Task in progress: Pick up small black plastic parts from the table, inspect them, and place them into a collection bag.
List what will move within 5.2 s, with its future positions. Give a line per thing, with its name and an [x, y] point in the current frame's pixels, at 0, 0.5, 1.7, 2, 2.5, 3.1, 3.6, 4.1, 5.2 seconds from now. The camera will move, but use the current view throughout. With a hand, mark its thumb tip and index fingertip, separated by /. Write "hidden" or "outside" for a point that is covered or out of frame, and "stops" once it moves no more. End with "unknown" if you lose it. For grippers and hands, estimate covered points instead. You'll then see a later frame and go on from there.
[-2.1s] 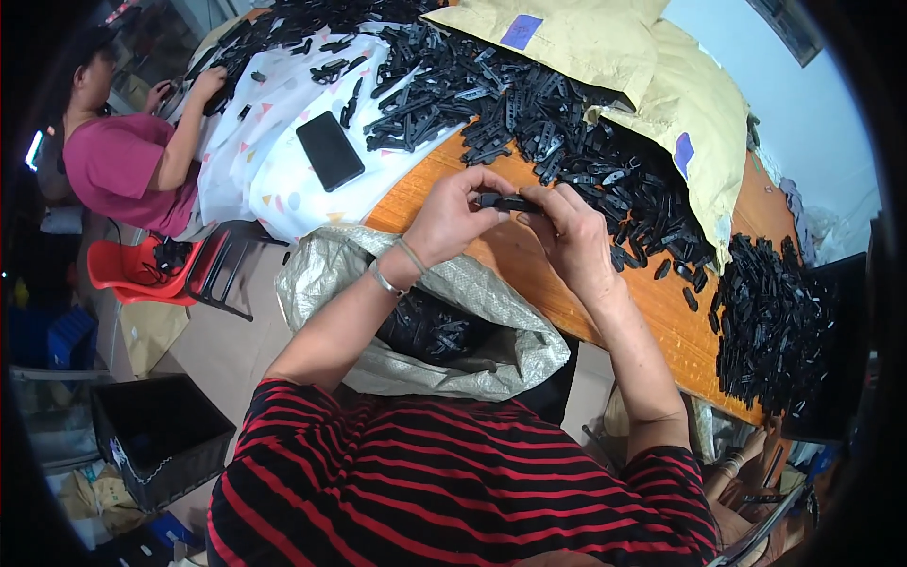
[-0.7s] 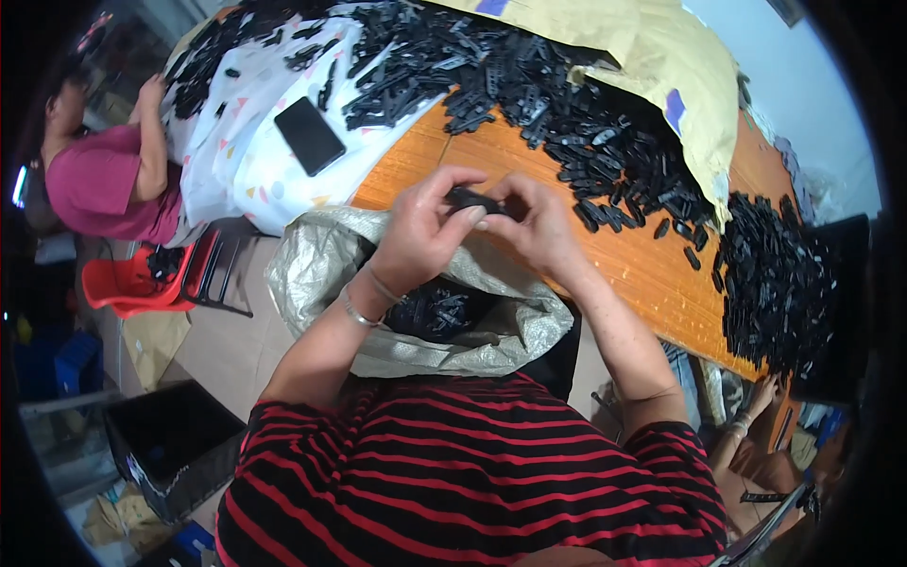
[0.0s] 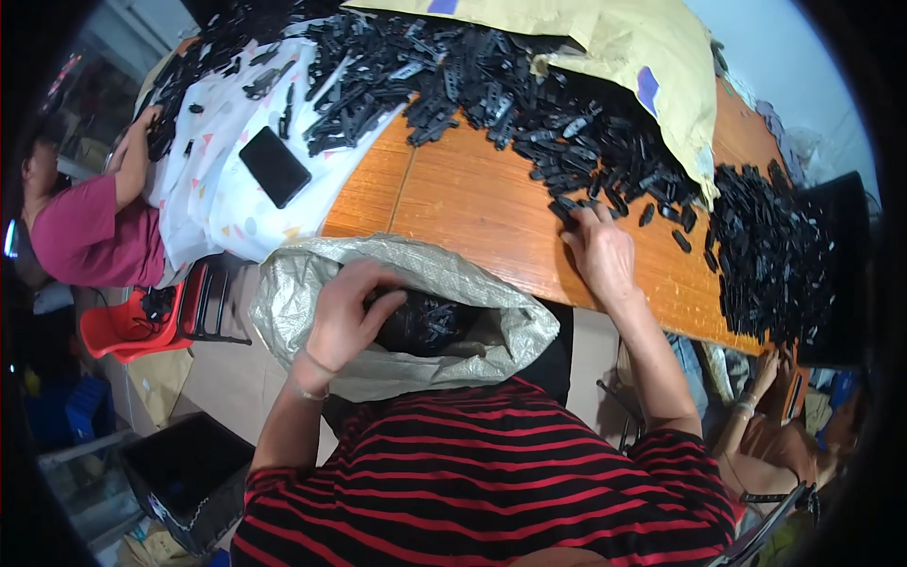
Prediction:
long black plastic clip part: hidden hidden [463, 187] [463, 191] [455, 189] [450, 188] [446, 208] hidden hidden
short black plastic clip part: [563, 215] [503, 189] [473, 182] [473, 182] [467, 191] [457, 198] [453, 214] hidden hidden
short black plastic clip part: hidden hidden hidden hidden hidden hidden hidden [554, 193] [520, 223]
left hand: [399, 291]/[397, 280] [439, 141]/[433, 131] [460, 191]/[458, 168] [461, 191]/[461, 167] [460, 198]/[456, 172] [460, 207]/[455, 174] [456, 220]/[454, 198] [409, 278]/[408, 270] [427, 153]/[414, 140]
right hand: [567, 232]/[572, 219] [519, 207]/[520, 187] [481, 189]/[480, 171] [477, 193]/[481, 179] [480, 198]/[476, 179] [470, 207]/[476, 189] [454, 223]/[468, 199] [496, 234]/[501, 218] [528, 230]/[532, 214]

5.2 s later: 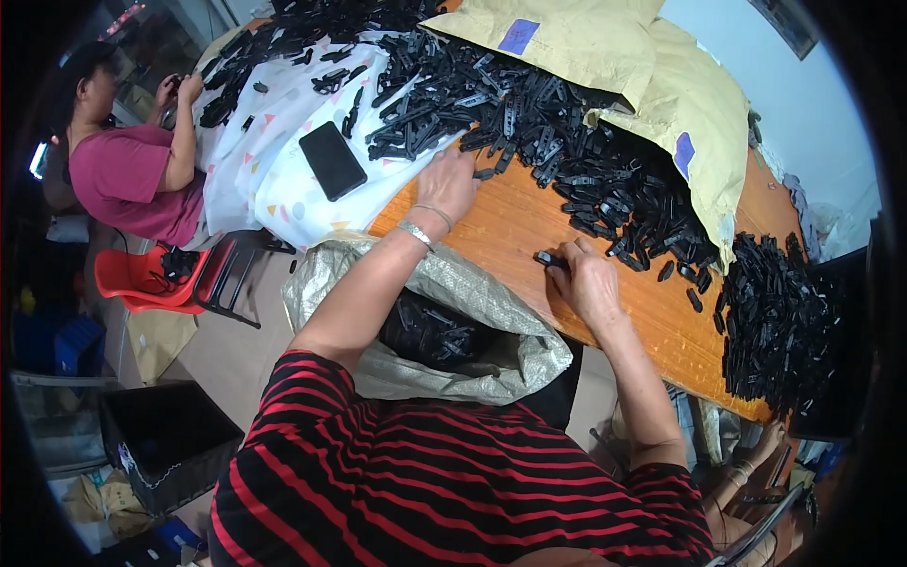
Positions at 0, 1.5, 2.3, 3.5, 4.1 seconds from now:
long black plastic clip part: [482, 174] [503, 216] [469, 237] hidden hidden
short black plastic clip part: [550, 259] [519, 219] [483, 244] hidden hidden
left hand: [474, 180]/[464, 166] [509, 226]/[510, 200] [487, 250]/[484, 234] [530, 193]/[550, 169] [505, 216]/[504, 206]
right hand: [555, 268]/[561, 254] [522, 231]/[525, 216] [475, 270]/[491, 254] [570, 239]/[573, 226] [566, 246]/[571, 235]

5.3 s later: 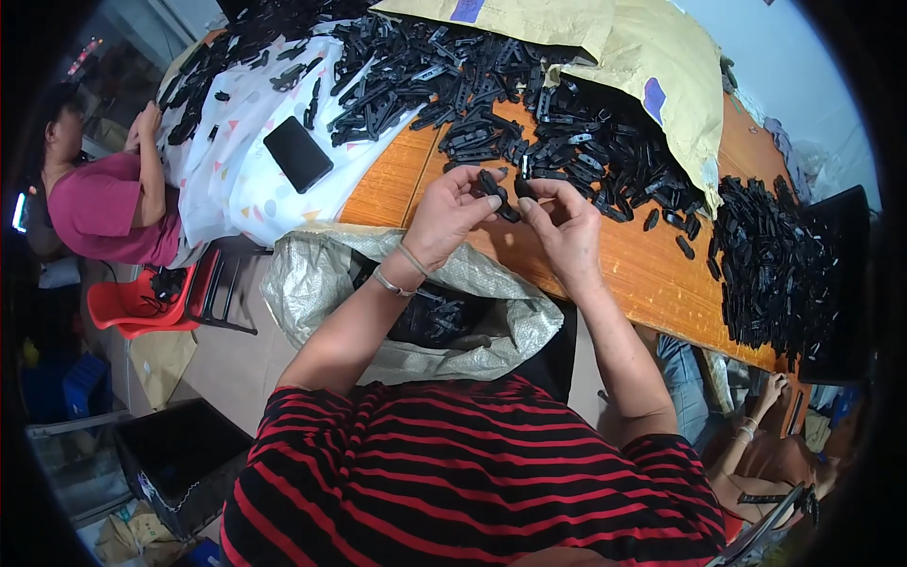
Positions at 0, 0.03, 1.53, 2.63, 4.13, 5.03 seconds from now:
long black plastic clip part: [496, 196] [496, 196] [423, 276] hidden hidden hidden
short black plastic clip part: [523, 189] [522, 189] [432, 273] hidden hidden hidden
long black plastic clip part: hidden hidden [486, 183] [504, 184] [482, 197] [417, 253]
short black plastic clip part: hidden hidden [571, 200] [517, 196] [500, 200] [429, 257]
left hand: [498, 200]/[499, 175] [498, 201]/[499, 177] [410, 272]/[406, 266] [513, 201]/[503, 177] [494, 212]/[491, 187] [438, 258]/[435, 249]
right hand: [519, 206]/[523, 191] [520, 203]/[524, 189] [447, 269]/[455, 255] [515, 193]/[518, 181] [504, 214]/[507, 201] [431, 275]/[443, 249]

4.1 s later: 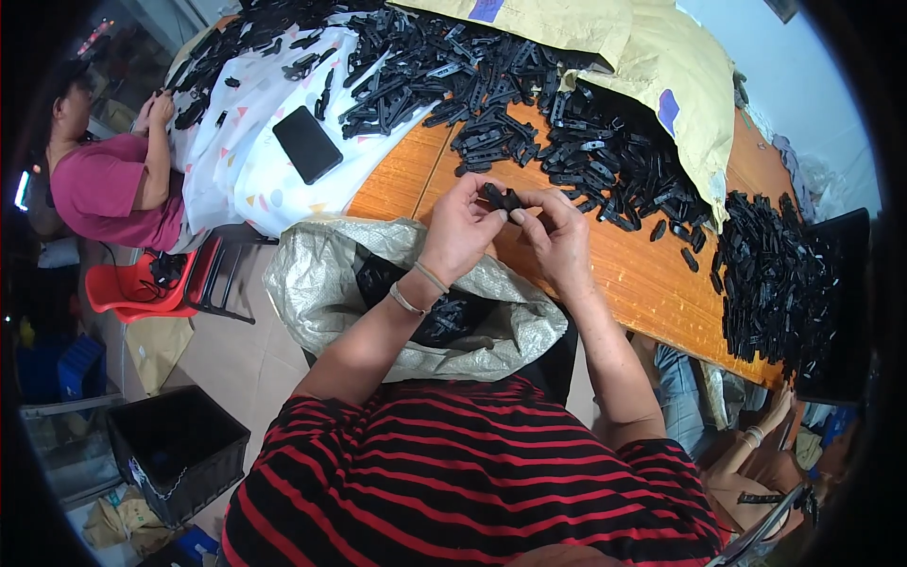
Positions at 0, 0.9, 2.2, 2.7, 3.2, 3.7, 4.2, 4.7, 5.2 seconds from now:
long black plastic clip part: [493, 197] [426, 250] hidden hidden hidden hidden hidden hidden hidden
short black plastic clip part: [512, 201] [439, 255] hidden hidden hidden hidden hidden hidden hidden
long black plastic clip part: hidden [474, 169] [488, 171] [482, 175] [475, 174] [479, 171] [477, 185] [477, 213] [465, 209]
short black plastic clip part: hidden [564, 195] [511, 195] [508, 218] [499, 174] [496, 178] [491, 193] [489, 216] [476, 216]
left hand: [504, 213]/[502, 187] [446, 257]/[443, 247] [472, 175]/[470, 168] [473, 181]/[471, 168] [485, 185]/[485, 174] [487, 187]/[489, 166] [498, 209]/[492, 176] [486, 229]/[484, 201] [477, 224]/[474, 195]
right hand: [514, 216]/[517, 203] [438, 273]/[452, 248] [505, 207]/[520, 198] [517, 220]/[515, 211] [506, 186]/[505, 167] [504, 197]/[505, 176] [500, 210]/[499, 187] [474, 231]/[496, 207] [467, 232]/[484, 206]

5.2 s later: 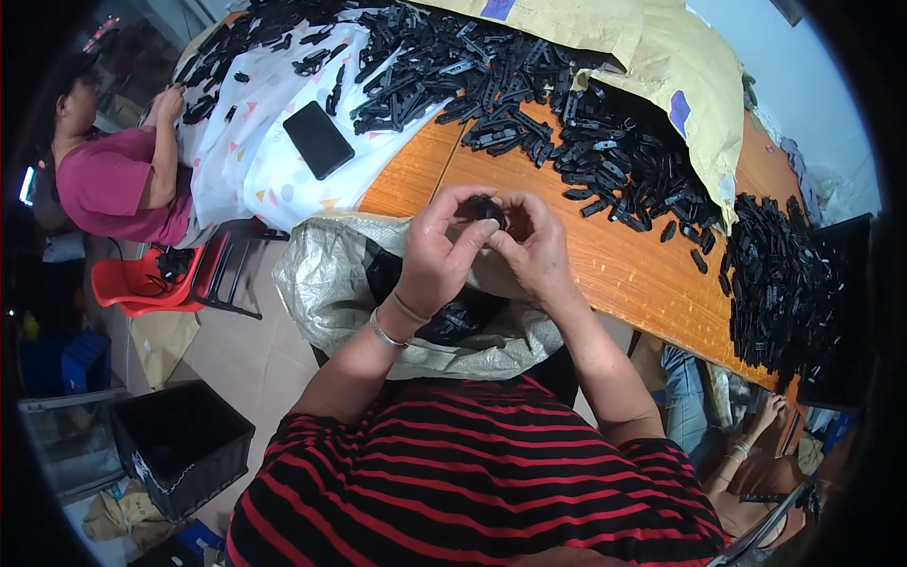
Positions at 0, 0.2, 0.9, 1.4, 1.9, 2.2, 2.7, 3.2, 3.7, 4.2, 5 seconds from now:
short black plastic clip part: [493, 214] [492, 212] [495, 217] [494, 222] [506, 199] [495, 202] [494, 205] [492, 219] hidden hidden hidden
short black plastic clip part: hidden hidden hidden hidden hidden hidden hidden hidden [576, 192] [566, 185] [559, 210]
left hand: [491, 222]/[488, 193] [486, 216]/[487, 194] [489, 224]/[495, 202] [481, 208]/[484, 207] [475, 194]/[483, 184] [476, 199]/[484, 184] [482, 207]/[486, 186] [487, 229]/[489, 197] [420, 281]/[424, 273] [491, 156]/[488, 144] [489, 171]/[484, 152]
right hand: [479, 229]/[497, 204] [479, 230]/[497, 212] [494, 225]/[508, 213] [485, 234]/[493, 211] [507, 210]/[509, 195] [498, 211]/[498, 194] [494, 219]/[499, 200] [481, 232]/[497, 212] [488, 260]/[496, 247] [559, 197]/[575, 191] [559, 219]/[571, 211]

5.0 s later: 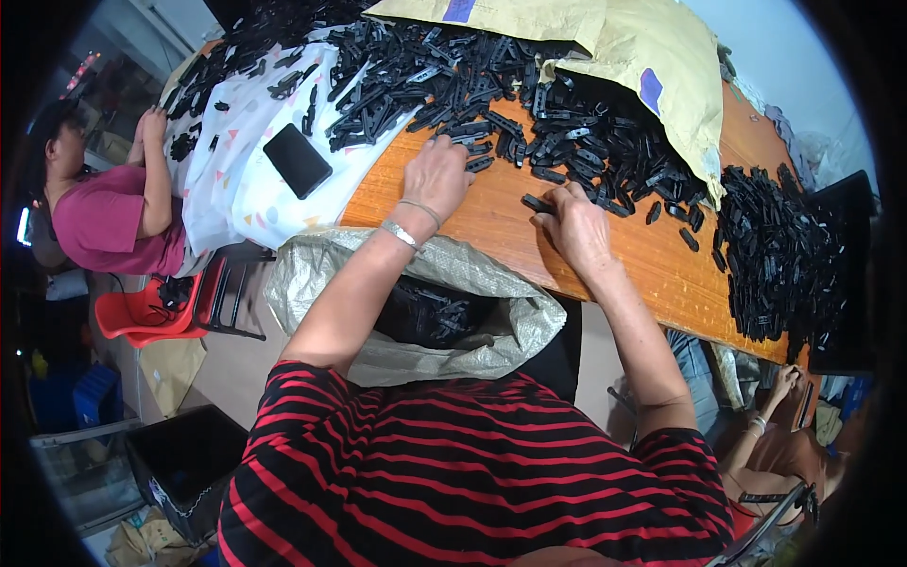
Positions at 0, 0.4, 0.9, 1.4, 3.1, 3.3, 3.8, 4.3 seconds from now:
long black plastic clip part: [478, 164] [492, 176] [485, 182] [481, 180] hidden hidden hidden hidden
short black plastic clip part: [539, 206] [527, 184] [502, 182] [494, 188] hidden hidden hidden hidden
long black plastic clip part: hidden hidden hidden [465, 150] [480, 170] [468, 178] [468, 185] [468, 192]
short black plastic clip part: hidden hidden hidden hidden [513, 188] [491, 172] [499, 186] [499, 186]
left hand: [468, 175]/[461, 156] [493, 183]/[491, 177] [499, 198]/[489, 175] [502, 203]/[494, 175] [471, 177]/[470, 164] [480, 187]/[478, 168] [485, 195]/[482, 172] [479, 200]/[481, 179]
right hand: [541, 215]/[553, 205] [526, 197]/[534, 187] [508, 195]/[513, 181] [506, 204]/[511, 190] [520, 202]/[524, 185] [499, 183]/[498, 162] [499, 193]/[494, 175] [489, 206]/[488, 170]

